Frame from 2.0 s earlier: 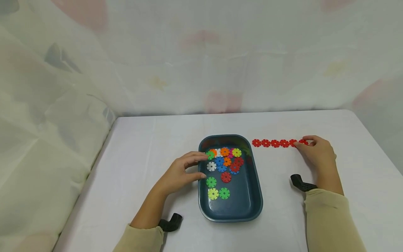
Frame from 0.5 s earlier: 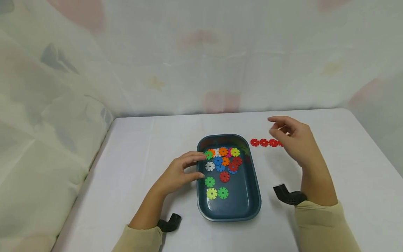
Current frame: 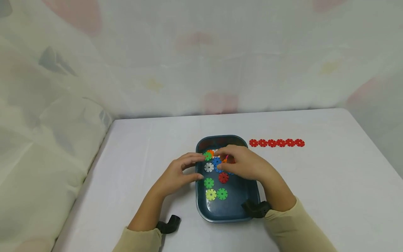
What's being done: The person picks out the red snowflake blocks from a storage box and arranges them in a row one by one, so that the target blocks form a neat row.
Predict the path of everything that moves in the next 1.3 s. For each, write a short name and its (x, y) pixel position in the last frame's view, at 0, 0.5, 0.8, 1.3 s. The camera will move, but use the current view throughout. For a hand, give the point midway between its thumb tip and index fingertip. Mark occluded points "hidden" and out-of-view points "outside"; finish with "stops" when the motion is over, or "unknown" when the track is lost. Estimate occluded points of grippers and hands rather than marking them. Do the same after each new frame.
right hand: (212, 162) (214, 172) (216, 179) (219, 183)

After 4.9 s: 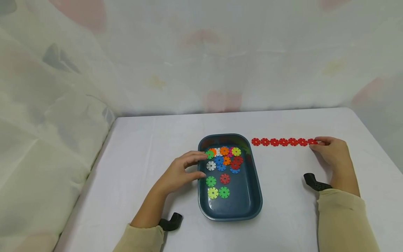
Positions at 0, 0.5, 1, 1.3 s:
right hand: (312, 142) (312, 142) (314, 130) (279, 121)

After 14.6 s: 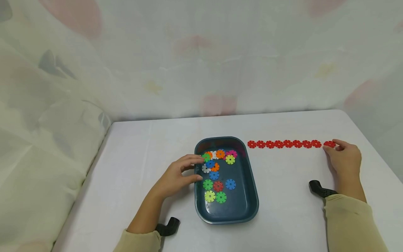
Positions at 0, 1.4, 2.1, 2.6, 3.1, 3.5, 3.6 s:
right hand: (328, 142) (328, 143) (329, 142) (329, 142) (333, 137) (304, 119) unknown

